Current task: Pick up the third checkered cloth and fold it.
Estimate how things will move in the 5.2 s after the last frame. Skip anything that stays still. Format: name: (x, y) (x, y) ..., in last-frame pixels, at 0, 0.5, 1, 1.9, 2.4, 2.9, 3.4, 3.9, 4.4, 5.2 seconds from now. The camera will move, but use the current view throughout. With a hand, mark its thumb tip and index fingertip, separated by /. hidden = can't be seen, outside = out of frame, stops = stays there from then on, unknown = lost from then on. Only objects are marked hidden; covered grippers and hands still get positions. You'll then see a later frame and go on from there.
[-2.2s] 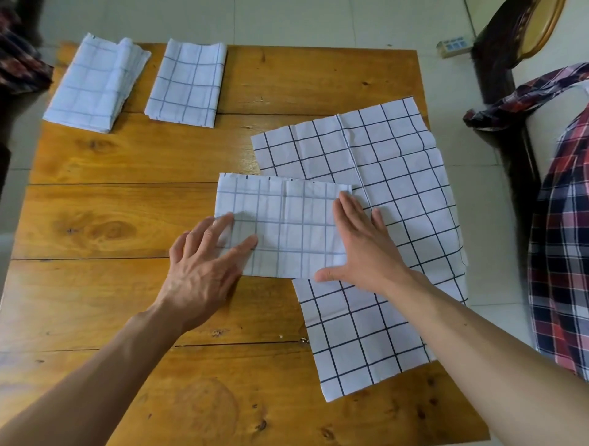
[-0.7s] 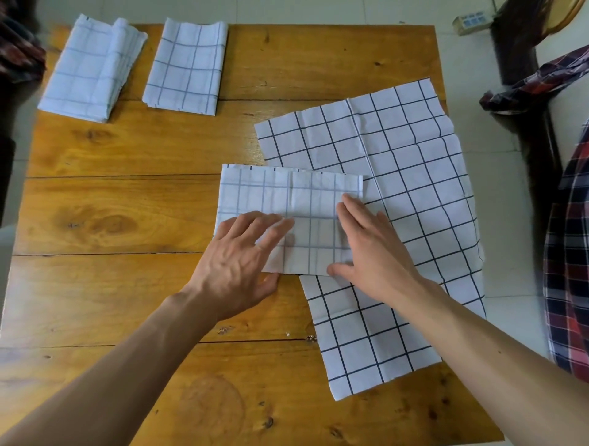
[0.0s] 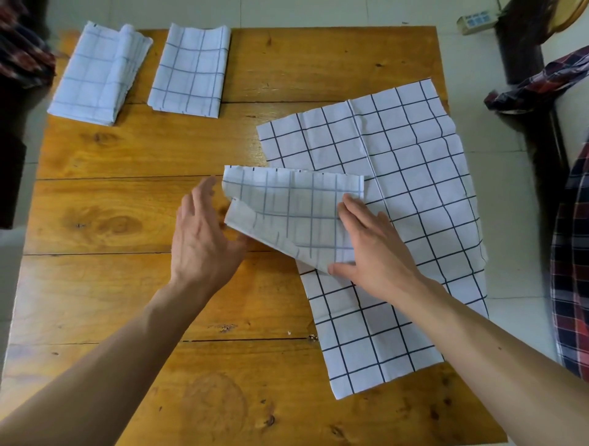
white cloth with faint checks: (296, 217) (292, 219) (324, 99) (307, 263) (304, 259) (304, 265) (305, 255) (307, 229) (305, 226) (308, 231)
left hand: (250, 228)/(215, 180) (249, 224)/(237, 218) (249, 146)/(254, 150) (282, 322)/(286, 324) (249, 310)/(260, 288) (260, 320)/(264, 298) (256, 279)/(258, 269) (254, 247)/(250, 247) (257, 243)/(243, 222) (257, 253)/(268, 231)
right hand: (326, 267)/(341, 200) (325, 265)/(340, 200) (340, 210)/(360, 151) (358, 316)/(329, 267) (351, 314)/(333, 271) (364, 319)/(336, 276) (357, 294)/(340, 270) (345, 263)/(359, 261) (347, 245)/(362, 217) (348, 260)/(356, 219)

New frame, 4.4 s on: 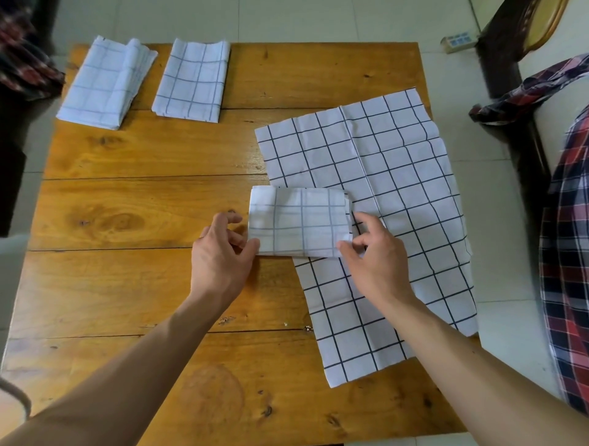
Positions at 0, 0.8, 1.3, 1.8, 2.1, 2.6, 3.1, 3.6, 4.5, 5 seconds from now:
left hand: (255, 237)/(241, 217) (254, 248)/(264, 227) (261, 238)/(270, 205) (255, 240)/(257, 200) (257, 242)/(254, 193) (256, 241)/(251, 191) (251, 250)/(284, 227) (260, 251)/(284, 230) (269, 251)/(264, 199) (251, 243)/(254, 202)
right hand: (340, 238)/(354, 213) (341, 253)/(348, 214) (290, 244)/(286, 207) (301, 257)/(298, 210) (307, 256)/(308, 203) (338, 259)/(329, 204) (287, 249)/(295, 209) (294, 256)/(299, 208) (328, 258)/(332, 206) (329, 258)/(332, 205)

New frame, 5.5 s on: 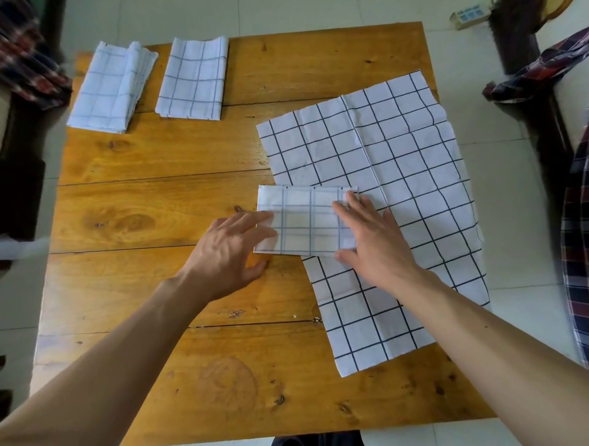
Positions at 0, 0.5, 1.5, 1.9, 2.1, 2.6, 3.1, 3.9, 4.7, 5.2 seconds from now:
white cloth with faint checks: (306, 221) (308, 221) (302, 230) hidden hidden hidden hidden hidden hidden outside
left hand: (263, 268)/(272, 236) (251, 254)/(266, 234) (220, 219)/(222, 226) unknown
right hand: (335, 250)/(337, 196) (333, 250)/(336, 197) (347, 196)/(352, 212) unknown

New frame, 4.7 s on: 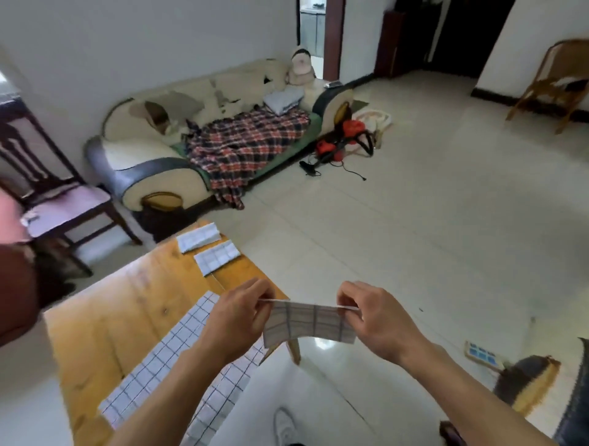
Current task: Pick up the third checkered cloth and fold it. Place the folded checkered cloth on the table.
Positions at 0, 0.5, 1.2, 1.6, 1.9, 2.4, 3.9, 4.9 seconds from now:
white cloth with faint checks: (309, 322) (249, 278) (240, 282) (240, 285) (237, 278) stops
left hand: (269, 303)/(274, 304) (209, 264)/(208, 264) (206, 266)/(206, 266) (212, 270)/(209, 270) (194, 270)/(192, 271) (140, 276)/(139, 278) outside outside
right hand: (345, 309)/(344, 309) (265, 250)/(260, 251) (243, 248)/(241, 248) (248, 258)/(246, 258) (241, 252)/(238, 248) (180, 245)/(172, 239) outside outside/(22, 343)

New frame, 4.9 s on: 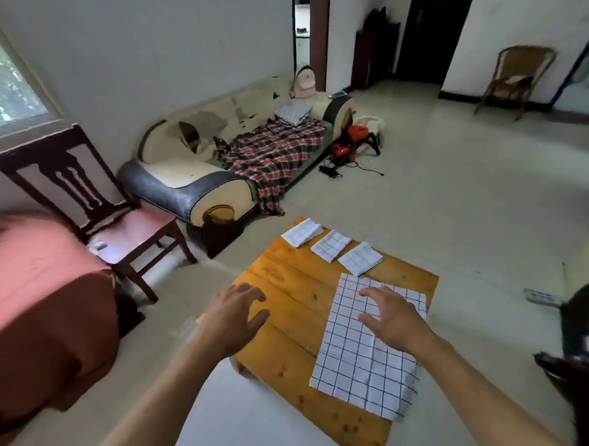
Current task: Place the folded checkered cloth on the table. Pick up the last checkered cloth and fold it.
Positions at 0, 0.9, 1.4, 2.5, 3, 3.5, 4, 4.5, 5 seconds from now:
white cloth with black checks: (371, 342) (371, 342) (371, 342) (366, 340) (352, 341) (342, 340) (340, 335) (349, 329) (352, 331)
left hand: (271, 308)/(268, 295) (297, 323)/(300, 313) (309, 376)/(313, 367) (309, 375)/(308, 374) (293, 369)/(296, 352) (287, 347)/(286, 350) (301, 305)/(301, 307) (328, 284)/(326, 284) (334, 282)/(333, 283)
right hand: (358, 311)/(359, 290) (380, 400)/(395, 376) (368, 421)/(375, 405) (332, 411)/(346, 390) (335, 388)/(337, 385) (348, 398)/(346, 396) (365, 352)/(366, 348) (384, 325)/(384, 326) (386, 319)/(387, 319)

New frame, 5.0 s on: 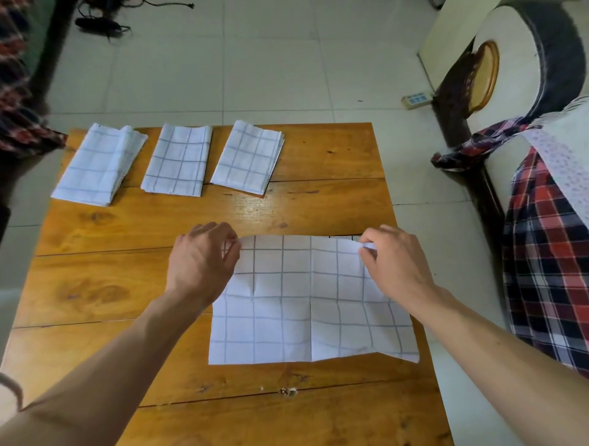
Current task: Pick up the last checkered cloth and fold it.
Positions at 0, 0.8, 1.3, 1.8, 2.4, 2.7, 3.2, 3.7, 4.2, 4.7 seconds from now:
white cloth with black checks: (312, 298) (309, 293) (307, 296) (304, 300) (305, 301) (305, 308) (306, 309) (303, 304) stops
left hand: (235, 243)/(233, 246) (265, 297)/(264, 282) (253, 343)/(255, 323) (226, 377)/(216, 335) (202, 352)/(195, 330) (190, 349)/(188, 324) (208, 354)/(200, 329) (274, 345)/(272, 317) (290, 350)/(279, 310) (270, 357)/(260, 313)
right hand: (360, 248)/(362, 248) (352, 247)/(350, 238) (386, 336)/(399, 304) (393, 356)/(400, 323) (392, 359)/(398, 328) (398, 363)/(403, 330) (393, 348)/(403, 323) (340, 354)/(347, 315) (303, 353)/(314, 305) (325, 354)/(337, 310)

